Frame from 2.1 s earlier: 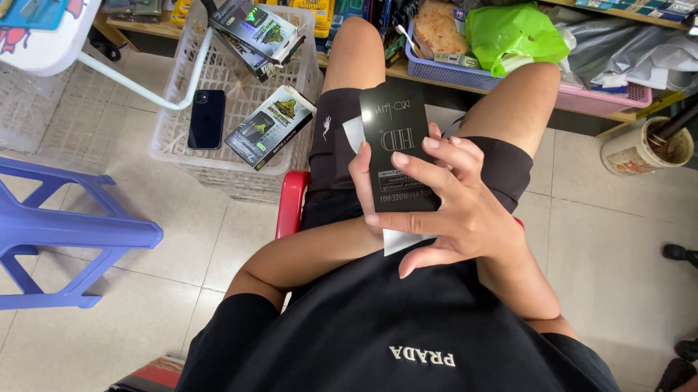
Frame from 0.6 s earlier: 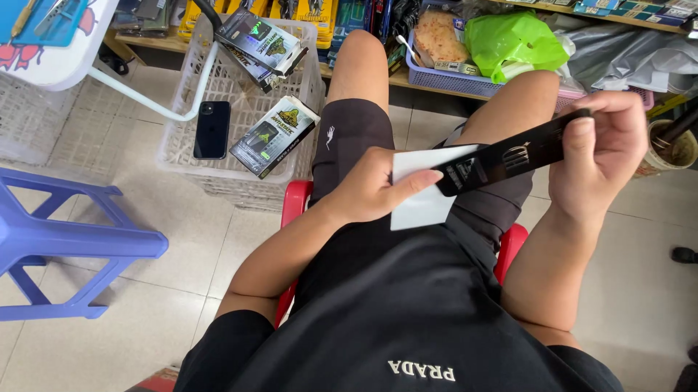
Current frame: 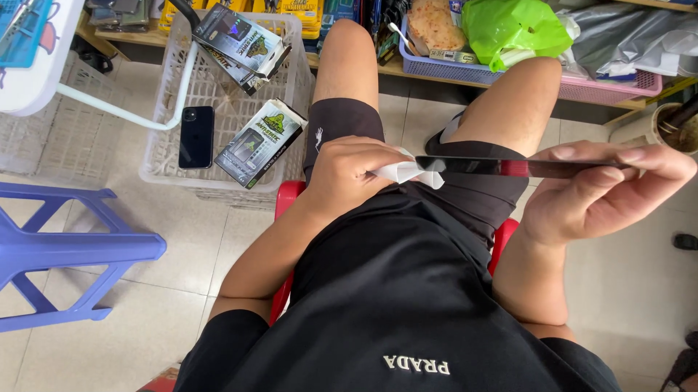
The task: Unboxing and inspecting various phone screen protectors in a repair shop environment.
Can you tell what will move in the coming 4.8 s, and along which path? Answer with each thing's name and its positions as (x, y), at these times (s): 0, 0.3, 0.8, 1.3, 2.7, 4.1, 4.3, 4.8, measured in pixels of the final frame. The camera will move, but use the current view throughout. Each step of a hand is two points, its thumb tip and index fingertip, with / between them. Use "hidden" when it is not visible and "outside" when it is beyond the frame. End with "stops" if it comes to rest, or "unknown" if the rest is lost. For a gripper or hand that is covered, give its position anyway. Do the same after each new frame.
black HD screen protector: (523, 169) (508, 164) (469, 152) (466, 135) hidden hidden hidden hidden
white protector sleeve: (406, 172) (406, 169) (417, 170) (407, 156) (376, 193) (444, 158) hidden hidden
anti-static screen protector box: (261, 144) (261, 144) (261, 144) (261, 144) (317, 98) (362, 158) (378, 156) (384, 153)
left hand: (410, 173)/(407, 162) (410, 176)/(406, 156) (419, 177)/(413, 159) (410, 167)/(404, 152) (338, 130)/(311, 72) (415, 204)/(400, 108) (421, 208)/(396, 101) (412, 203)/(395, 126)
right hand: (619, 175)/(633, 154) (589, 167)/(612, 148) (476, 134)/(496, 126) (472, 144)/(515, 123) (395, 189)/(399, 175) (456, 167)/(477, 153) (433, 193)/(452, 131) (406, 189)/(413, 145)

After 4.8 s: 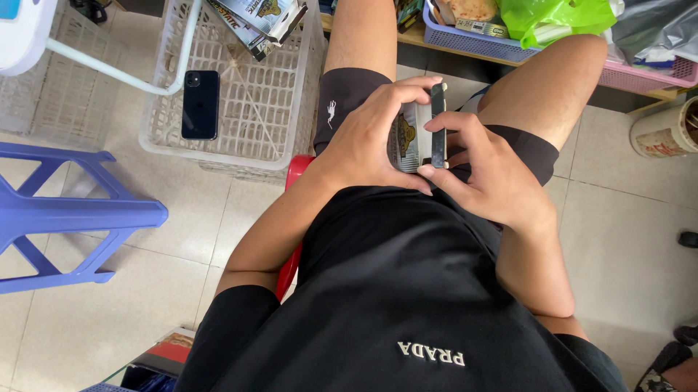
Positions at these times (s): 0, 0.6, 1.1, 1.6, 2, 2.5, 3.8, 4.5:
anti-static screen protector box: (412, 133) (419, 145) (423, 163) (416, 192) (411, 203) (413, 200) outside (478, 4)
left hand: (432, 187)/(424, 101) (435, 187)/(427, 136) (427, 211)/(419, 157) (427, 228)/(427, 184) (422, 239)/(419, 195) (408, 240)/(421, 172) (439, 23)/(458, 42) (435, 31)/(450, 44)
right hand: (427, 171)/(440, 124) (426, 182)/(439, 133) (468, 194)/(479, 143) (422, 226)/(444, 179) (414, 240)/(432, 200) (432, 212)/(441, 179) (527, 37)/(546, 53) (476, 40)/(496, 31)

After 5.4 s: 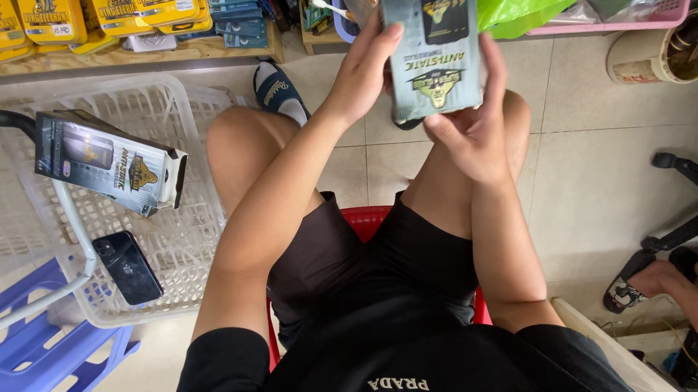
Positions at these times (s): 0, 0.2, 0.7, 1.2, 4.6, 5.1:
anti-static screen protector box: (433, 52) (470, 31) outside outside outside hidden
left hand: (392, 33)/(401, 2) outside outside outside outside outside
right hand: (420, 124)/(479, 42) (478, 65)/(510, 20) (478, 2)/outside outside outside outside

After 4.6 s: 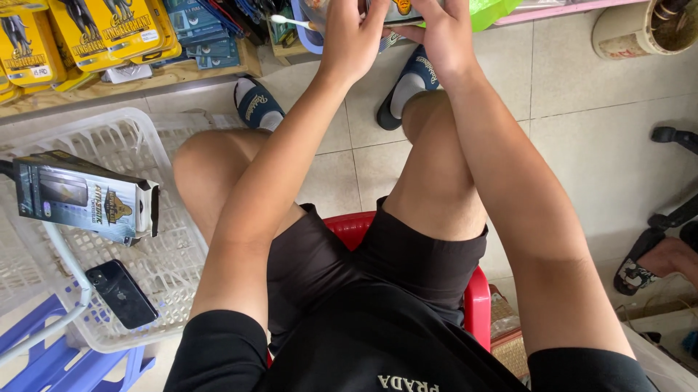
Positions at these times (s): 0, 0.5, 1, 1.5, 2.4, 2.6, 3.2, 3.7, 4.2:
anti-static screen protector box: (85, 199) (85, 199) (85, 199) (85, 199) (180, 305) outside outside outside outside
left hand: outside/(380, 4) outside outside (311, 181)/(321, 169) (177, 297)/(151, 302) outside outside outside outside

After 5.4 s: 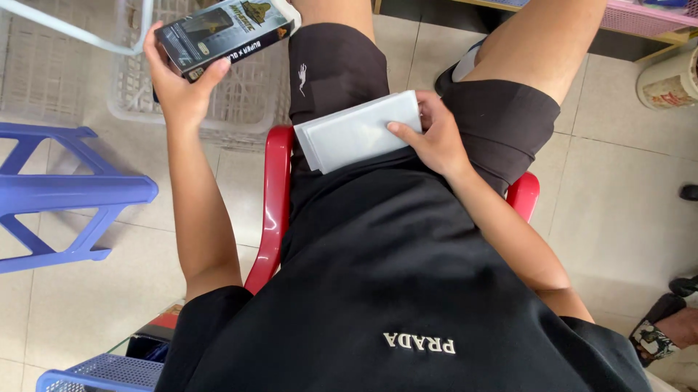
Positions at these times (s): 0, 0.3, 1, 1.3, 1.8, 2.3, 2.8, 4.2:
anti-static screen protector box: (227, 30) (228, 51) (214, 67) stops
stack of white sleeves: (358, 132) (363, 125) (339, 149) (352, 137) stops
white protector sleeve: hidden hidden (393, 129) (424, 118) (424, 146) (450, 131) (451, 110) (398, 33)
black screen protector with gold gorilla logo: hidden hidden hidden hidden hidden (604, 145) (475, 163) (414, 140)
left hand: (226, 65)/(162, 24) (228, 95)/(164, 52) (380, 133)/(391, 82) (410, 173)/(465, 142) (407, 189)/(442, 149) (432, 151)/(461, 139) (434, 122)/(474, 118) (367, 82)/(454, 74)
right hand: (391, 125)/(401, 104) (415, 104)/(416, 106) (440, 110)/(451, 101) (481, 80)/(503, 79) (471, 151)/(475, 135) outside (549, 108)/(540, 107) (420, 296)/(379, 221)

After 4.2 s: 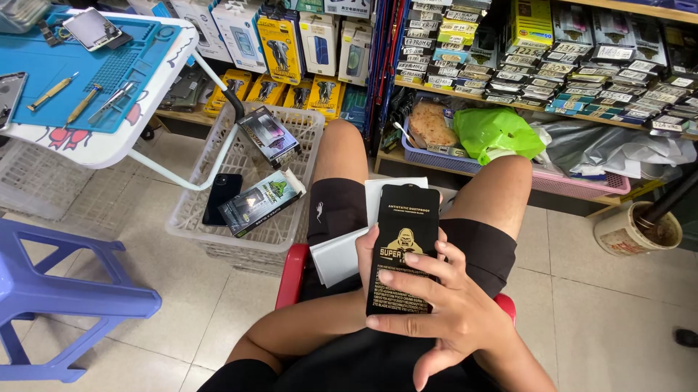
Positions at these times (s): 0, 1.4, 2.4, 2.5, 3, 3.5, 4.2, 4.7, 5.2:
anti-static screen protector box: (262, 201) (262, 201) (262, 201) (262, 201) (262, 201) (262, 201) (262, 201) (271, 195) (319, 161)
white protector sleeve: (390, 194) (426, 248) (393, 219) (395, 223) (392, 224) (396, 221) (391, 226) (367, 246) (385, 224)
black screen protector with gold gorilla logo: (404, 259) (449, 249) (489, 206) (484, 205) (446, 205) (434, 208) hidden hidden hidden
left hand: (371, 221)/(427, 218) (424, 264)/(445, 241) (393, 219)/(393, 210) (395, 220)/(396, 210) (396, 214)/(397, 203) (406, 227)/(402, 215) (340, 189)/(336, 181) (292, 211)/(281, 173) (338, 190)/(319, 140)
right hand: outside/(379, 320) (472, 234)/(476, 220) (558, 211)/(575, 214) (546, 204)/(562, 211) (482, 212)/(506, 203) (464, 224)/(480, 211) (409, 222)/(409, 211) (375, 246)/(381, 239) (411, 234)/(414, 231)

